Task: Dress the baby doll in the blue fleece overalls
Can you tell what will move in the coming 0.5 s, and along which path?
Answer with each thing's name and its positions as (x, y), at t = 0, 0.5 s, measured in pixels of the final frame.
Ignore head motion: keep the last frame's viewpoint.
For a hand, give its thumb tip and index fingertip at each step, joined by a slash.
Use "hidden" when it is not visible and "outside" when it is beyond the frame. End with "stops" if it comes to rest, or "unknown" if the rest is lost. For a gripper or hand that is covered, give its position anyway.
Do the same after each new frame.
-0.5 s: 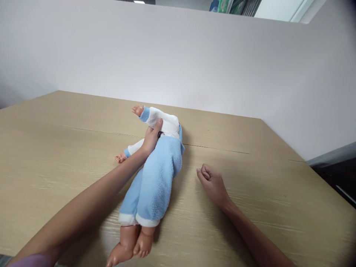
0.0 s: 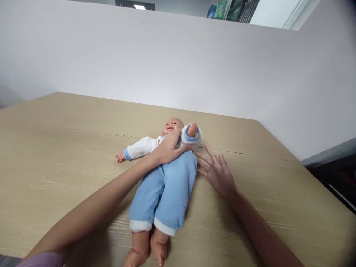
left hand: (190, 145)/(190, 136) (151, 142)/(150, 148)
right hand: (218, 151)/(204, 147) (200, 159)/(197, 155)

